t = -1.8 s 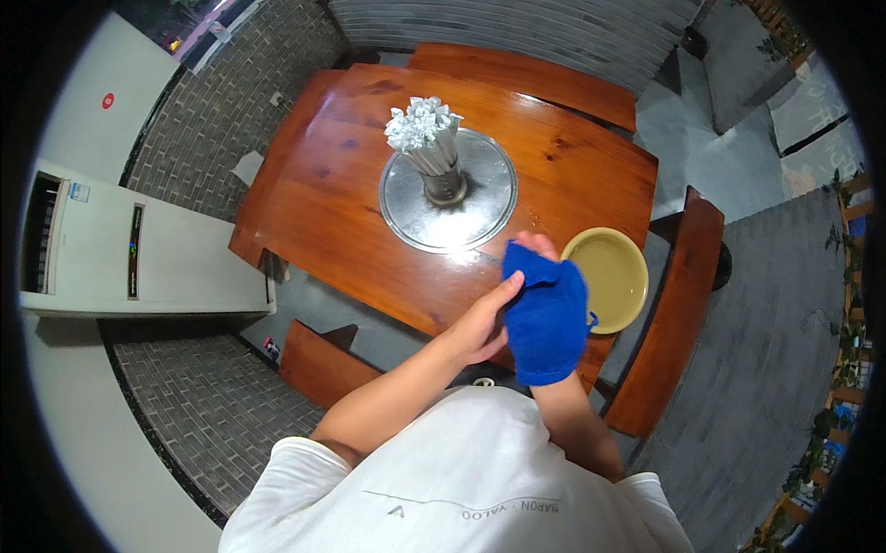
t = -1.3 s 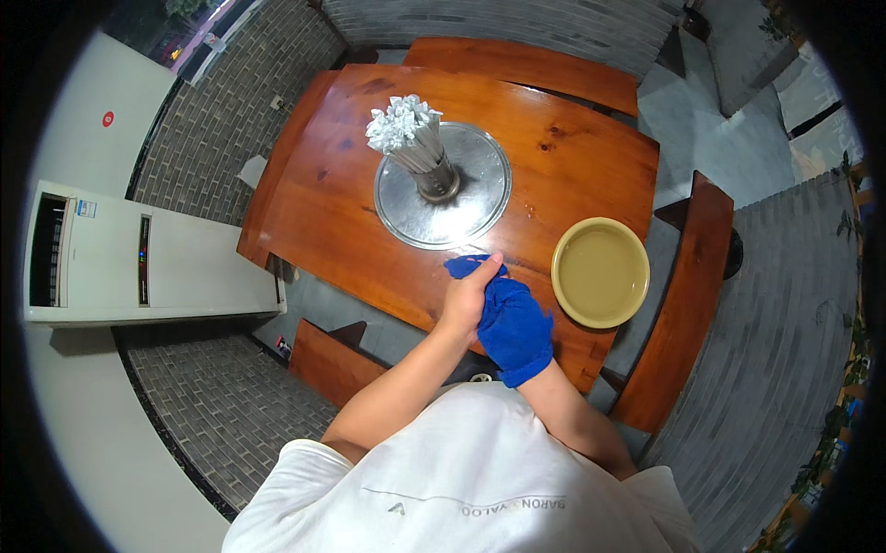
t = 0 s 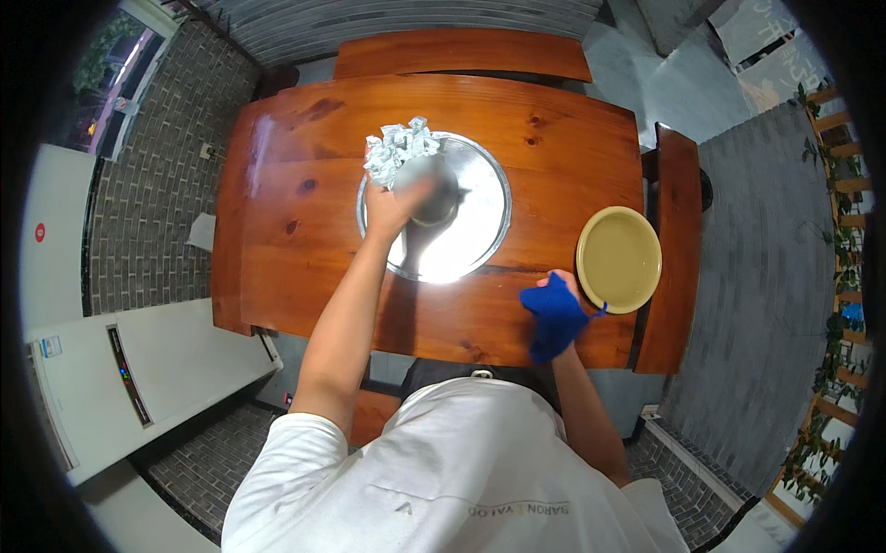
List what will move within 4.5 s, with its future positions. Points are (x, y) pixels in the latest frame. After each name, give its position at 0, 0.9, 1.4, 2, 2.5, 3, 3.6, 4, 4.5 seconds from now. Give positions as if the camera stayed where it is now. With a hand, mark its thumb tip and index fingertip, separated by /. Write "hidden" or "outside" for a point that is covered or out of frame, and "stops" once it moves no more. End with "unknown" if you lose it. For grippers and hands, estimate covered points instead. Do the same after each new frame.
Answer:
blue cloth: (555, 317) (508, 314) stops
metal holder of chopsticks: (421, 187) (402, 169) (404, 179) (404, 219) (387, 250) (378, 251) stops
bundle of wrapped chopsticks: hidden hidden hidden hidden hidden (383, 266) (353, 265) (264, 236) (303, 283)
left hand: (441, 188)/(417, 158) (415, 195)/(412, 164) (409, 197)/(406, 169) (414, 239)/(409, 200) (379, 267)/(348, 227) (375, 283)/(370, 272) (338, 276)/(336, 265) (228, 251)/(249, 231) (283, 251)/(295, 244)
right hand: (538, 287)/(540, 287) (389, 197)/(408, 157) (373, 197)/(406, 166) (380, 232)/(395, 204) (387, 266)/(422, 221) (394, 285)/(407, 266) (391, 276)/(391, 264) (250, 243)/(251, 227) (286, 246)/(297, 249)

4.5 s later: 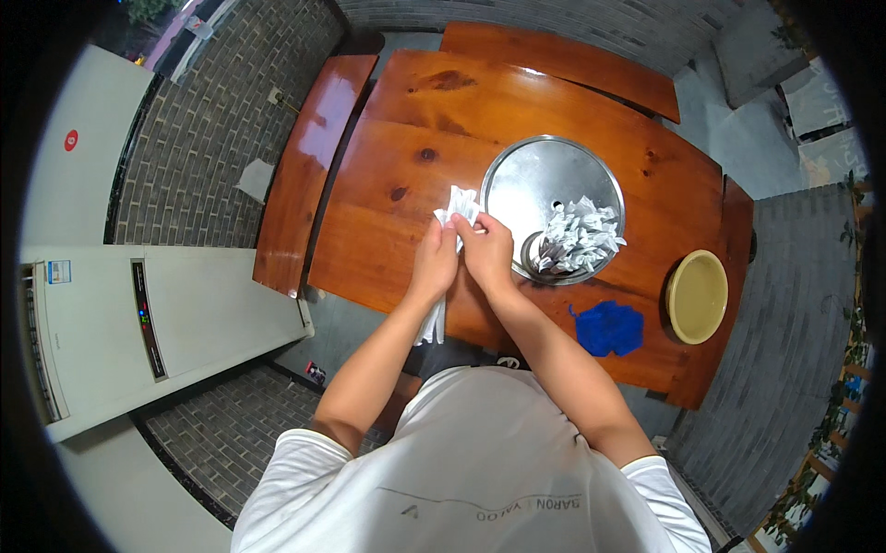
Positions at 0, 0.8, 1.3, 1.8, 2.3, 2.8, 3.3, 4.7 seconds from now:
bundle of wrapped chopsticks: (446, 263) (417, 249) (412, 254) stops
bundle of wrapped chopsticks: hidden hidden hidden (576, 271) (568, 276) (594, 283) (513, 244) (451, 244)
left hand: (458, 224)/(462, 218) (436, 233)/(425, 219) (541, 274)/(539, 256) (567, 276)/(565, 262) (565, 275)/(561, 262) (572, 264)/(573, 245) (496, 237)/(501, 215) (479, 234)/(474, 218)
right hand: (463, 219)/(467, 225) (524, 285)/(521, 286) (568, 294)/(580, 285) (581, 283)/(590, 271) (594, 291)/(601, 281) (602, 289)/(610, 279) (523, 253)/(526, 241) (574, 301)/(590, 293)

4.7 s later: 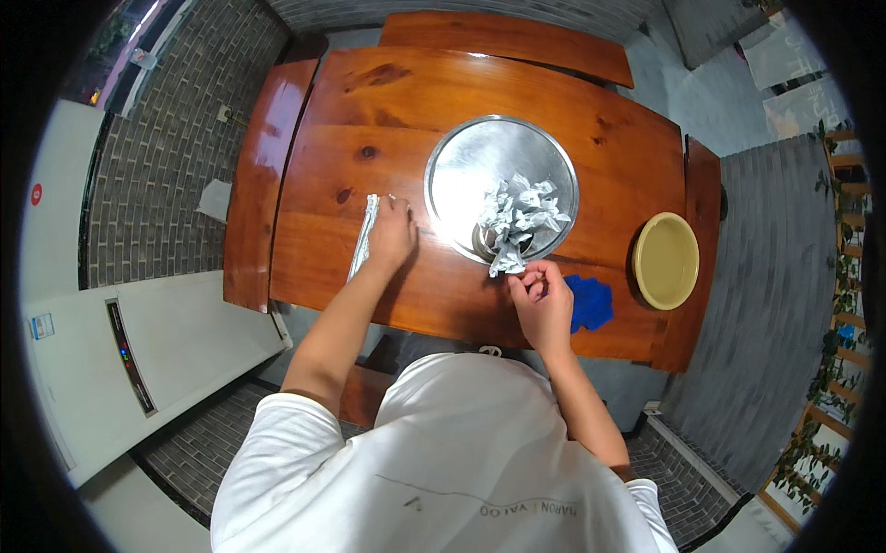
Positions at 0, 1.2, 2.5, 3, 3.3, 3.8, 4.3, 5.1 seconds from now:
bundle of wrapped chopsticks: (388, 242) (378, 260) stops
bundle of wrapped chopsticks: (507, 263) (518, 268) (385, 237) (391, 230) (393, 260) stops
paper-wrapped chopsticks: hidden hidden hidden hidden (499, 258) (491, 251) (379, 226) (406, 263)
paper-wrapped chopsticks: hidden hidden hidden hidden hidden (543, 246) (534, 236) (578, 263)
left hand: (418, 227)/(411, 212) (517, 271)/(514, 262) (400, 229)/(396, 205) (414, 227)/(418, 205) (506, 278)/(498, 256) (504, 250)/(500, 243) (301, 195)/(313, 182) (427, 221)/(420, 205)
right hand: (518, 284)/(533, 274) (550, 276)/(556, 265) (518, 271)/(537, 245) (521, 270)/(525, 248) (518, 268)/(519, 253) (536, 255)/(543, 246) (533, 246)/(537, 230) (616, 247)/(626, 225)

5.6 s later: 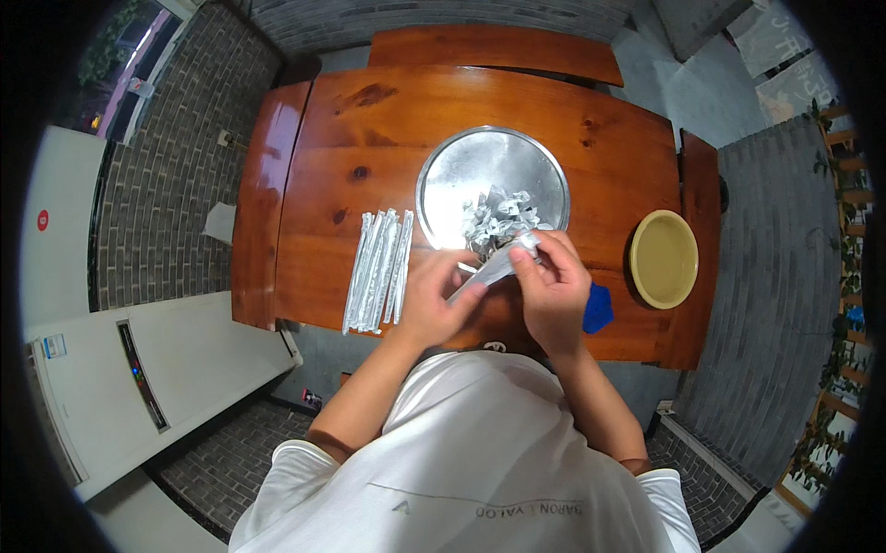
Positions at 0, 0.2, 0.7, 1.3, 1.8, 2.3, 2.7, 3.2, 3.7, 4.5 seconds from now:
paper-wrapped chopsticks: (491, 268) (474, 265) (414, 271) (402, 269) (404, 274) (404, 274) hidden hidden hidden hidden
bundle of wrapped chopsticks: hidden hidden hidden hidden (476, 256) (477, 261) (490, 252) (457, 242) (338, 245) (353, 258)
left hand: (479, 276)/(475, 259) (485, 287)/(482, 272) (427, 252)/(415, 254) (415, 253)/(401, 245) (486, 254)/(468, 240) (482, 254)/(475, 246) (479, 257)/(473, 243) (464, 273)/(444, 219) (358, 254)/(351, 225) (368, 238)/(360, 226)
right hand: (522, 262)/(526, 243) (493, 268)/(496, 248) (497, 274)/(510, 251) (497, 260)/(507, 247) (505, 262)/(512, 258) (505, 259)/(513, 261) (521, 265)/(531, 257) (471, 243)/(491, 246) (358, 263)/(373, 247) (522, 267)/(518, 272)

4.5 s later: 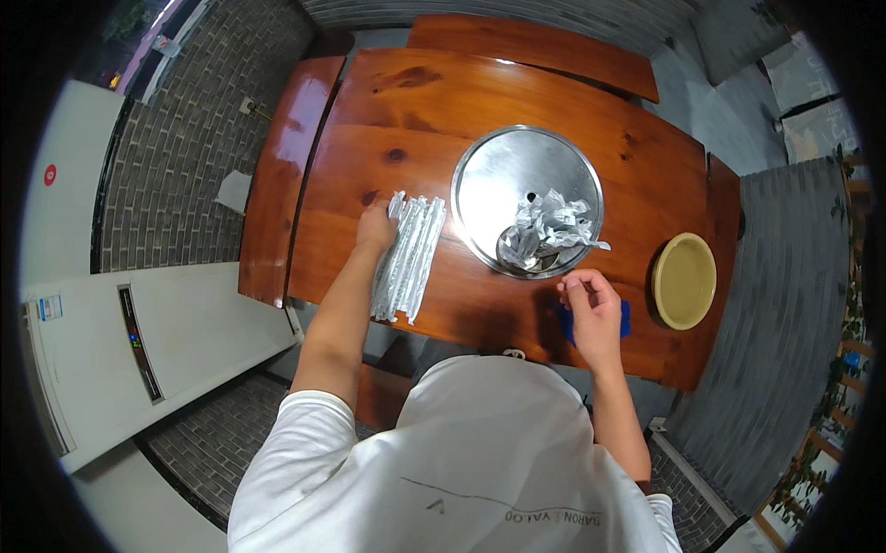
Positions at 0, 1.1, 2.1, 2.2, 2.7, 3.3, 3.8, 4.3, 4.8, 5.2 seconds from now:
bundle of wrapped chopsticks: (386, 245) (399, 271) (399, 271) (399, 271) (399, 271) hidden hidden hidden hidden hidden
bundle of wrapped chopsticks: hidden (559, 272) (583, 265) (585, 264) (673, 293) (551, 241) (392, 229) (403, 249) (417, 263) (417, 263)
left hand: (404, 226)/(396, 212) (539, 269)/(533, 255) (562, 260)/(553, 247) (562, 260)/(554, 248) (613, 270)/(606, 248) (500, 253)/(507, 198) (404, 217)/(403, 193) (421, 234)/(422, 220) (543, 306)/(551, 282) (542, 288)/(551, 276)
right hand: (576, 280)/(571, 284) (573, 268)/(580, 264) (578, 268)/(580, 261) (580, 267)/(581, 260) (623, 272)/(621, 255) (526, 214)/(511, 202) (484, 253)/(476, 235) (627, 294)/(627, 287) (583, 291)/(593, 280) (594, 289)/(598, 276)

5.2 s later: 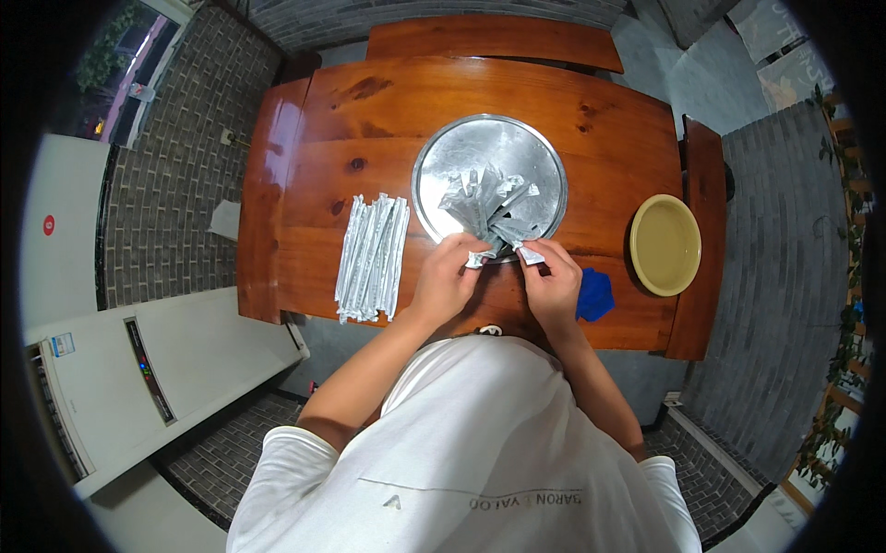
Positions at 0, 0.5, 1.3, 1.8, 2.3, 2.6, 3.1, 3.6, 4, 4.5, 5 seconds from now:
bundle of wrapped chopsticks: (498, 252) (489, 238) (477, 180) (302, 212) (345, 251) (347, 248) (337, 255) (337, 255) (337, 255) (337, 255) hidden
bundle of wrapped chopsticks: hidden hidden hidden hidden (503, 244) (503, 244) (495, 241) (503, 238) (495, 239) (440, 189) (289, 210)
left hand: (482, 264)/(488, 251) (481, 244)/(483, 233) (473, 194)/(471, 163) (300, 171)/(304, 163) (348, 238)/(345, 222) (351, 236)/(343, 219) (461, 246)/(456, 221) (470, 229)/(463, 234) (466, 237)/(463, 235) (448, 200)/(464, 187) (306, 199)/(289, 196)
right hand: (534, 258)/(534, 243) (523, 245)/(524, 230) (517, 195)/(531, 168) (450, 225)/(449, 206) (562, 269)/(561, 263) (538, 279)/(547, 248) (506, 255)/(514, 233) (518, 250)/(523, 237) (520, 253)/(528, 242) (451, 210)/(475, 202) (513, 230)/(504, 229)

